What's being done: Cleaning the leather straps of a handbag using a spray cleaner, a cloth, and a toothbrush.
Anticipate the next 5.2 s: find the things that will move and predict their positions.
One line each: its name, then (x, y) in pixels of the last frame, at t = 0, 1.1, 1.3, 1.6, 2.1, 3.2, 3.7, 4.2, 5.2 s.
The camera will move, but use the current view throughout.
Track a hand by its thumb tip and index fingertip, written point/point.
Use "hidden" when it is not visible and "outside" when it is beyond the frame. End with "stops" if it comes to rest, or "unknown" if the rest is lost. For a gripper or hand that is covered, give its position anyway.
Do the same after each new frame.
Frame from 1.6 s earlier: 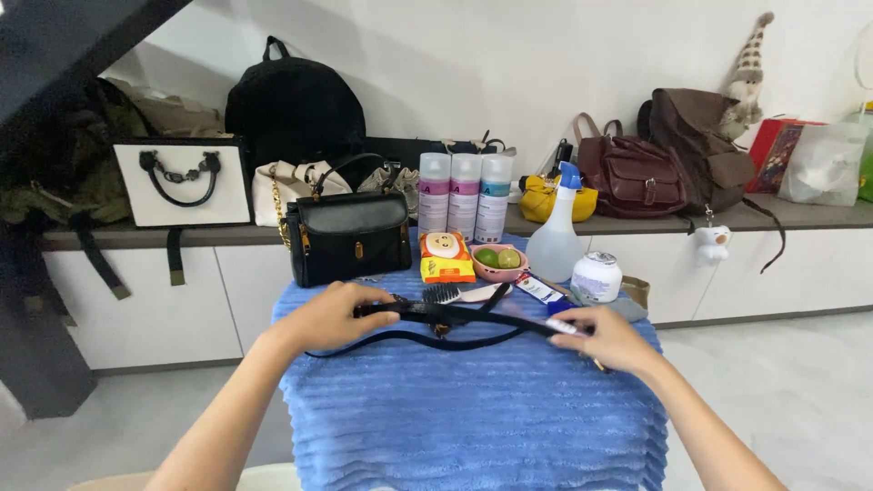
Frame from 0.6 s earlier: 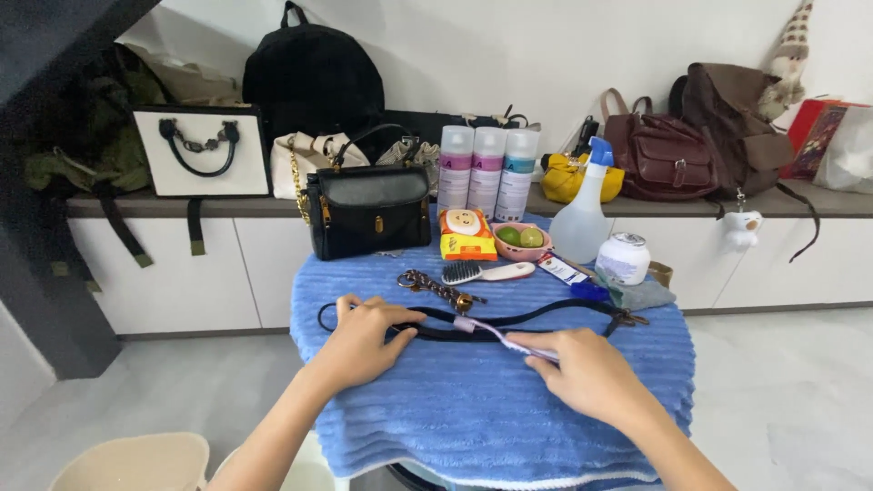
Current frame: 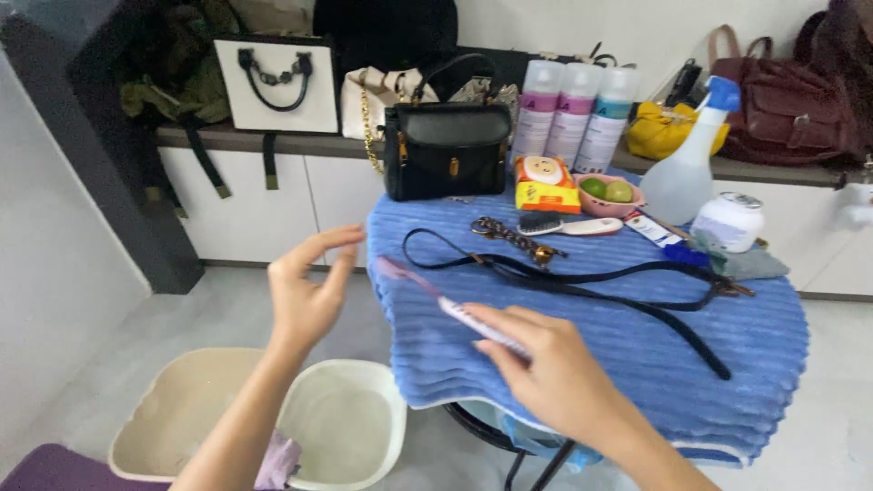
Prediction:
purple and white toothbrush: (450, 306) (656, 203) (659, 201) (677, 199) (696, 191) (365, 411) (389, 414) (397, 402) (382, 416)
blue and white sachet: (651, 229) (651, 229) (639, 232) (651, 221) (637, 177) (344, 419) (367, 418) (373, 418) (362, 417)
left hand: (350, 247)/(365, 242) (546, 259)/(556, 253) (544, 268)/(551, 262) (543, 265)/(552, 260) (547, 233)/(550, 213) (346, 415)/(371, 399) (363, 414)/(381, 411) (365, 417)/(370, 437) (352, 431)/(357, 418)
right hand: (480, 347)/(465, 307) (653, 242)/(681, 235) (648, 244)/(683, 234) (658, 231)/(691, 231) (647, 206)/(645, 220) (352, 432)/(361, 450) (371, 438)/(383, 455) (403, 421)/(405, 413) (392, 431)/(388, 418)

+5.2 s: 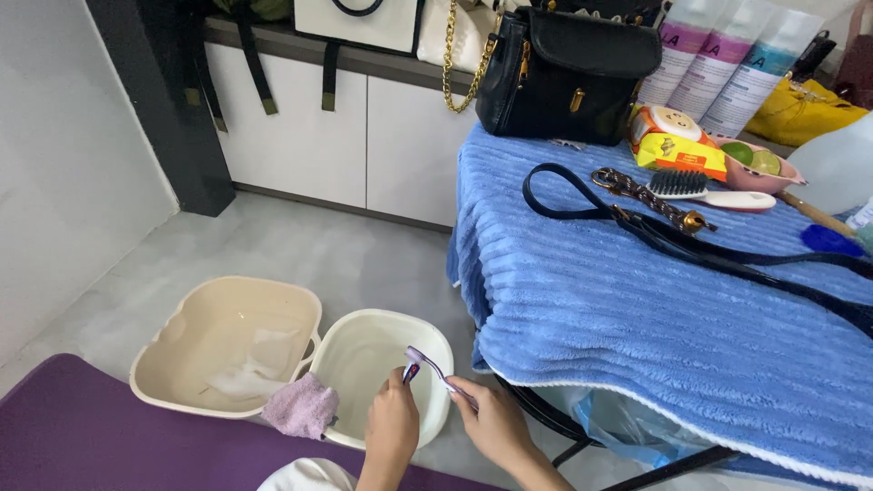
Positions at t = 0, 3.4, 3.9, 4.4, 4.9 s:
purple and white toothbrush: (442, 376) hidden (420, 371) (436, 369) (421, 388)
blue and white sachet: (411, 374) hidden (779, 219) stops
left hand: (402, 387)/(405, 374) (855, 182)/(824, 159) (416, 221)/(422, 222) (336, 350)/(338, 342) (314, 375)/(314, 365)

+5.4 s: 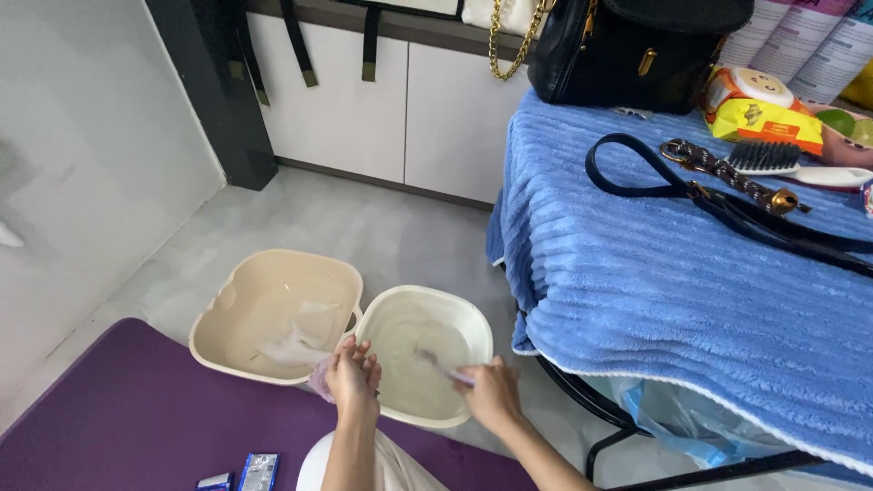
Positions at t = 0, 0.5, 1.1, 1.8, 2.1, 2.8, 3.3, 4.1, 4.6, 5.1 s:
pink cloth: (322, 379) (322, 379) (322, 379) (322, 379) (322, 379) (370, 377) (361, 359) hidden hidden hidden
left hand: (352, 348)/(353, 338) (354, 346)/(355, 337) (353, 346)/(356, 337) (354, 346)/(357, 338) (355, 346)/(358, 337) (348, 338)/(343, 319) (370, 371)/(358, 342) (357, 369)/(357, 342) (359, 370)/(358, 344) (358, 377)/(356, 341)

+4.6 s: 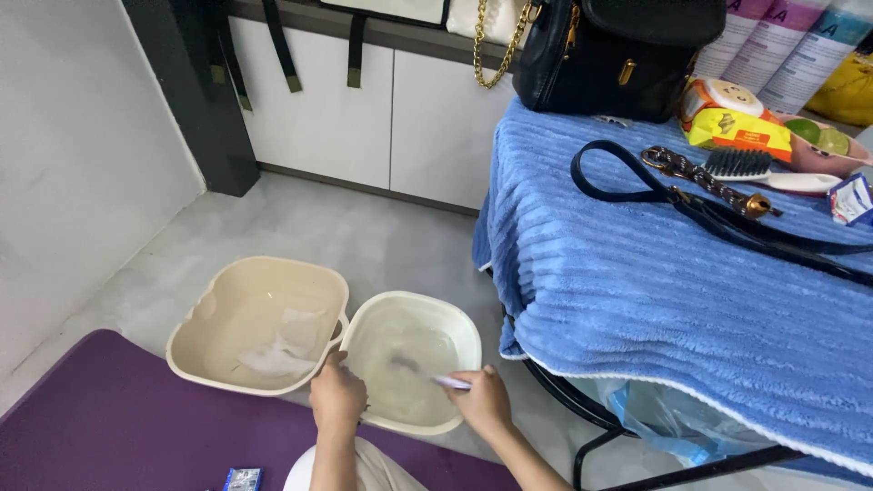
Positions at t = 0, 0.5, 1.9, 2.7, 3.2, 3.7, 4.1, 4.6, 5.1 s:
purple and white toothbrush: (434, 376) (444, 375) (434, 385) (444, 378) (426, 358) (427, 353) (429, 363) (442, 372) (433, 389)
pink cloth: hidden hidden hidden hidden hidden hidden hidden (332, 380) (345, 362)
left hand: (345, 381)/(344, 354) (343, 389)/(341, 350) (346, 380)/(343, 351) (343, 370)/(342, 348) (340, 357)/(341, 343) (329, 363)/(337, 348) (335, 431)/(347, 415) (327, 377)/(326, 372) (328, 373)/(343, 347)
right hand: (446, 390)/(446, 373) (450, 395)/(449, 379) (451, 397)/(447, 379) (463, 392)/(453, 376) (465, 369)/(455, 381) (467, 369)/(457, 365) (463, 382)/(460, 371) (460, 387)/(450, 371) (455, 396)/(444, 385)

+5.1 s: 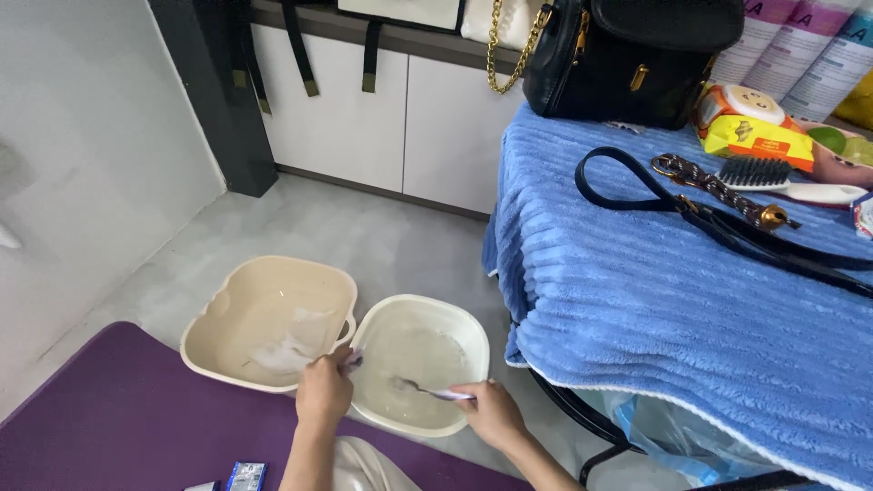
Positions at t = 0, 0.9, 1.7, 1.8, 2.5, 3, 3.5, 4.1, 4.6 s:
purple and white toothbrush: (438, 393) (436, 395) (437, 353) (435, 354) (433, 371) (460, 359) (442, 355) (465, 347) (461, 388)
pink cloth: (352, 361) (373, 367) (336, 387) stops
left hand: (336, 372)/(351, 347) (373, 357)/(363, 339) (388, 350)/(394, 346) (398, 350)/(402, 345) (425, 355)/(427, 357) (415, 360)/(412, 374) (386, 358)/(387, 368) (400, 350)/(394, 368) (394, 359)/(392, 370)
right hand: (461, 401)/(449, 389) (461, 406)/(452, 392) (474, 384)/(468, 372) (473, 386)/(465, 373) (455, 402)/(459, 378) (469, 374)/(473, 374) (456, 370)/(453, 357) (485, 378)/(484, 363) (489, 418)/(489, 414)

